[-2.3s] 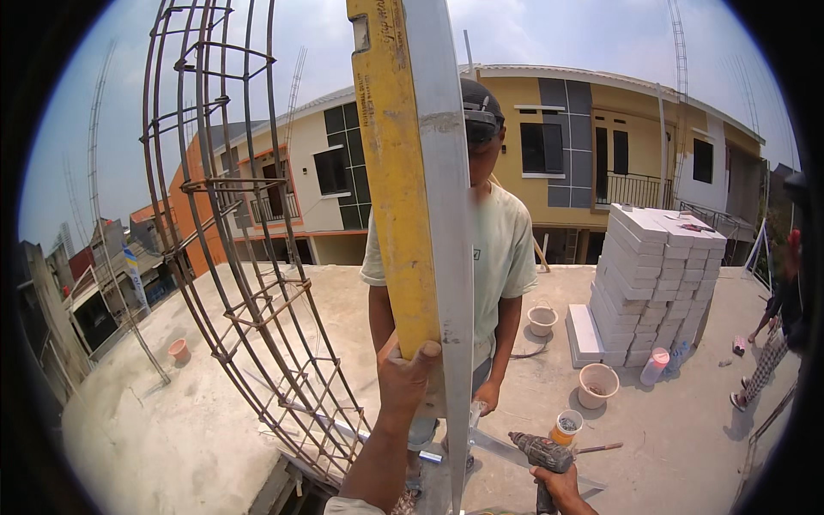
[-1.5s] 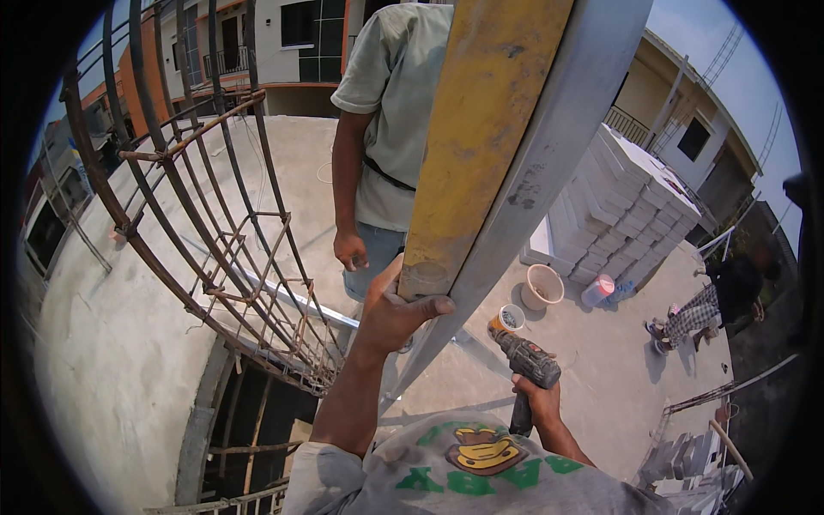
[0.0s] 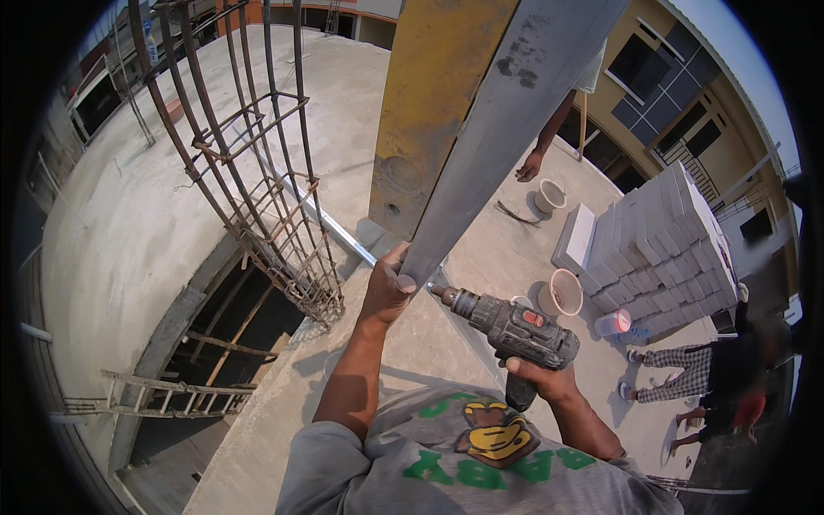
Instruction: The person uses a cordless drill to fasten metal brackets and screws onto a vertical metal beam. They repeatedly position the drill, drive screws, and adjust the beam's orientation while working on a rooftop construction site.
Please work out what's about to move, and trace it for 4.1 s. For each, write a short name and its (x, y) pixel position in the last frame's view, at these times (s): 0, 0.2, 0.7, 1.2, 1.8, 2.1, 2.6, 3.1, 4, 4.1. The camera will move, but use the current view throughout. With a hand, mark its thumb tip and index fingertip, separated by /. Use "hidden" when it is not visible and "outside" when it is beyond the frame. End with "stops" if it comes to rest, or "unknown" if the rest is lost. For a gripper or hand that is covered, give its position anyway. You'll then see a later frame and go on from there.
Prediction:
long gray metal beam: (502, 129) (513, 118) (548, 116) (536, 111) (526, 105) (527, 106) (513, 105) (516, 99) (583, 119) (583, 120)
left hand: (406, 288)/(428, 250) (387, 274)/(428, 249) (403, 274)/(427, 252) (393, 265)/(425, 257) (383, 246)/(422, 261) (383, 243)/(420, 262) (378, 243)/(418, 260) (379, 243)/(417, 258) (397, 251)/(428, 257) (396, 251)/(428, 257)
right hand: (506, 366)/(509, 334) (511, 365)/(518, 328) (512, 362)/(513, 329) (511, 362)/(514, 330) (515, 347)/(515, 317) (514, 363)/(501, 320) (513, 359)/(501, 324) (513, 360)/(503, 315) (522, 362)/(514, 313) (522, 362)/(512, 316)

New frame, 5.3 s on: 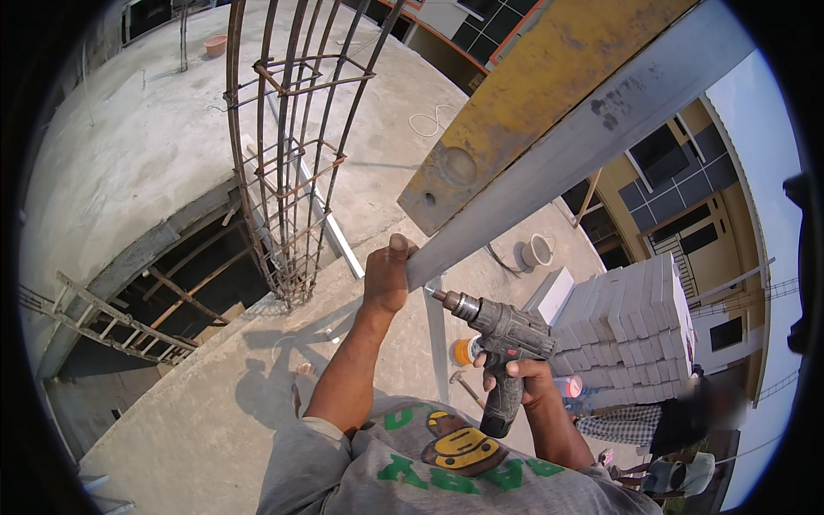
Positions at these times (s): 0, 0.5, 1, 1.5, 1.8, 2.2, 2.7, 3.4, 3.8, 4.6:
cordless drill: (509, 337) (507, 336) (507, 336) (503, 344) (500, 348) (485, 345) (452, 345) (449, 350) (467, 356) (462, 354)
long gray metal beam: (573, 148) (559, 138) (534, 127) (538, 123) (532, 127) (475, 134) (370, 85) (344, 49) (374, 73) (372, 70)
left hand: (393, 235)/(417, 264) (392, 232)/(413, 266) (381, 231)/(398, 266) (384, 227)/(405, 261) (381, 226)/(407, 258) (368, 226)/(408, 234) (358, 227)/(365, 211) (376, 230)/(373, 218) (365, 226)/(366, 207) (361, 225)/(365, 205)
right hand: (512, 371)/(487, 333) (504, 375)/(485, 334) (497, 376)/(482, 331) (493, 381)/(483, 337) (490, 381)/(481, 341) (483, 378)/(465, 341) (457, 372)/(425, 345) (442, 378)/(426, 342) (449, 382)/(446, 345) (453, 382)/(442, 345)

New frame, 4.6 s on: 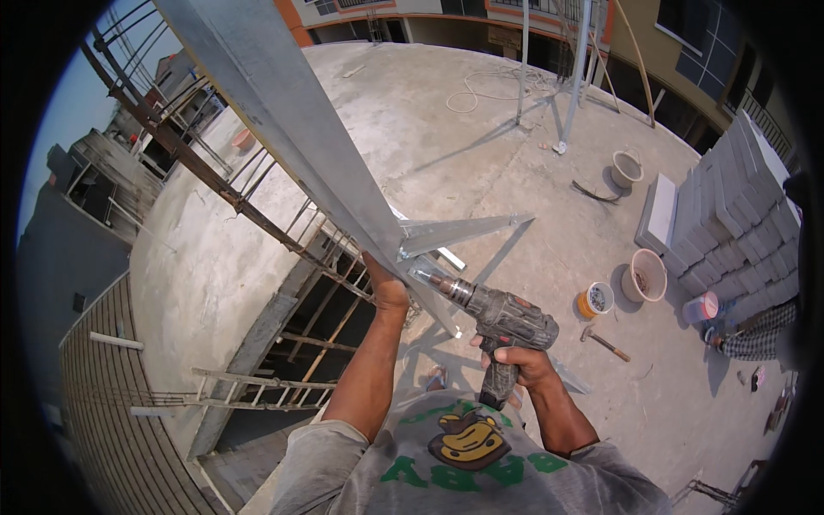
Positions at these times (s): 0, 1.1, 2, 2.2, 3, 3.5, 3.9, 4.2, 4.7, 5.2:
cordless drill: (507, 323) (521, 322) (536, 321) (538, 322) (547, 330) stops
long gray metal beam: (303, 129) (393, 126) (478, 56) (501, 56) (518, 62) (519, 59) (519, 61) (518, 55) (520, 58) (509, 59)
left hand: (363, 244)/(374, 222) (369, 241)/(411, 227) (385, 237)/(432, 256) (389, 239)/(435, 253) (391, 238)/(438, 242) (392, 236)/(437, 240) (390, 237)/(436, 245) (391, 236)/(436, 244) (392, 236)/(436, 244) (388, 238)/(433, 252)
right hand: (499, 356)/(488, 319) (508, 360)/(504, 310) (527, 366)/(523, 320) (527, 368)/(526, 318) (533, 377)/(539, 321) (527, 376)/(532, 323) (533, 377)/(538, 320) (532, 377)/(536, 322) (529, 377)/(534, 321) (525, 373)/(530, 314)

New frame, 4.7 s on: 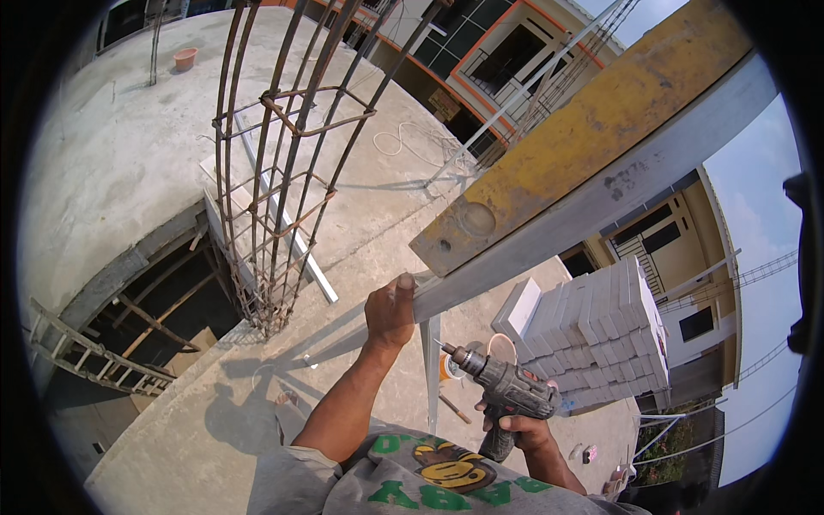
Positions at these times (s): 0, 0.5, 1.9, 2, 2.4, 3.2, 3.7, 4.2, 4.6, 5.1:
cordless drill: (511, 390) (514, 389) (477, 388) (476, 387) (467, 392) (476, 389) (470, 391) (467, 392) (464, 393) (483, 366)
long gray metal beam: (595, 209) (586, 202) (414, 187) (414, 187) (421, 188) (412, 186) (413, 187) (403, 186) (403, 187) (414, 187)
left hand: (404, 276)/(414, 292) (399, 276)/(410, 299) (369, 274)/(384, 253) (371, 275)/(385, 254) (377, 278)/(387, 254) (371, 281)/(374, 254) (370, 280)/(365, 250) (373, 282)/(370, 256) (385, 283)/(376, 260) (375, 282)/(368, 258)
right hand: (504, 425)/(496, 382) (503, 422)/(495, 376) (464, 418)/(464, 402) (460, 420)/(461, 400) (452, 420)/(459, 388) (460, 418)/(476, 381) (453, 422)/(461, 382) (450, 418)/(464, 378) (448, 418)/(461, 378) (474, 402)/(470, 373)

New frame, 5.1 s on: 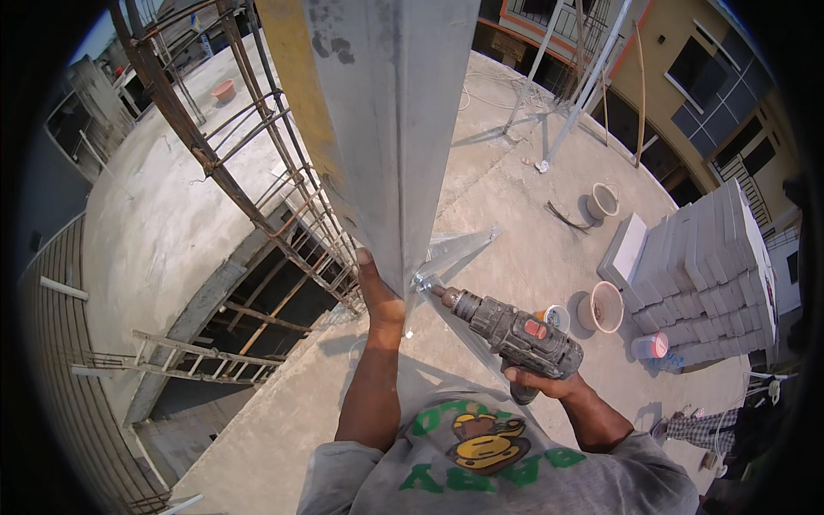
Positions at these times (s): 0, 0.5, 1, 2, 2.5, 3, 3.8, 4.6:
cordless drill: (519, 336) (536, 303) (533, 269) (535, 268) (535, 276) (536, 281) stops
long gray metal beam: (394, 144) (400, 133) (399, 132) (416, 123) (432, 119) (440, 115) (410, 122) (440, 115)
left hand: (370, 253)/(371, 229) (360, 251)/(368, 224) (354, 253)/(385, 225) (356, 246)/(390, 224) (354, 246)/(405, 232) (356, 246)/(410, 238) (352, 248)/(397, 226) (356, 248)/(415, 241)
right hand: (504, 379)/(502, 345) (538, 345)/(522, 297) (546, 312)/(516, 272) (542, 307)/(516, 267) (540, 309)/(527, 274) (547, 329)/(519, 287) (535, 317)/(523, 277) (548, 330)/(522, 278)

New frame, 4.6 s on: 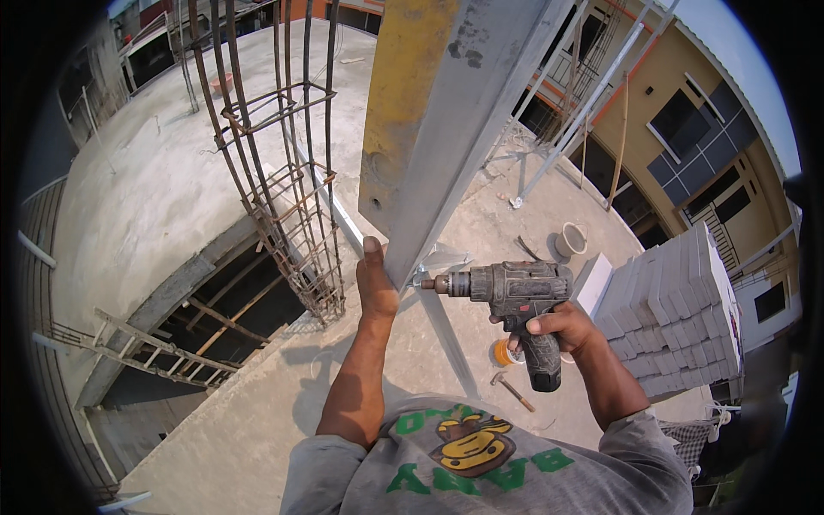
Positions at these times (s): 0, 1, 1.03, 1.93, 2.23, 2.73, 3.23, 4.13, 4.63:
cordless drill: (520, 291) (519, 294) (519, 294) (521, 299) (522, 306) (518, 315) (516, 316) (513, 324) (514, 331)
long gray metal beam: (451, 134) (445, 136) (445, 136) (434, 131) (432, 131) (428, 134) (423, 134) (412, 137) (395, 143)
left hand: (358, 240)/(408, 245) (357, 242)/(403, 241) (357, 243)/(403, 242) (363, 238)/(387, 226) (355, 239)/(396, 235) (354, 241)/(394, 234) (354, 239)/(391, 233) (355, 241)/(385, 226) (350, 242)/(377, 225)
right hand: (530, 328)/(506, 285) (529, 338)/(498, 297) (529, 339)/(498, 298) (524, 343)/(498, 302) (521, 349)/(497, 304) (513, 356)/(494, 313) (511, 355)/(492, 316) (504, 364)/(492, 329) (505, 369)/(495, 335)

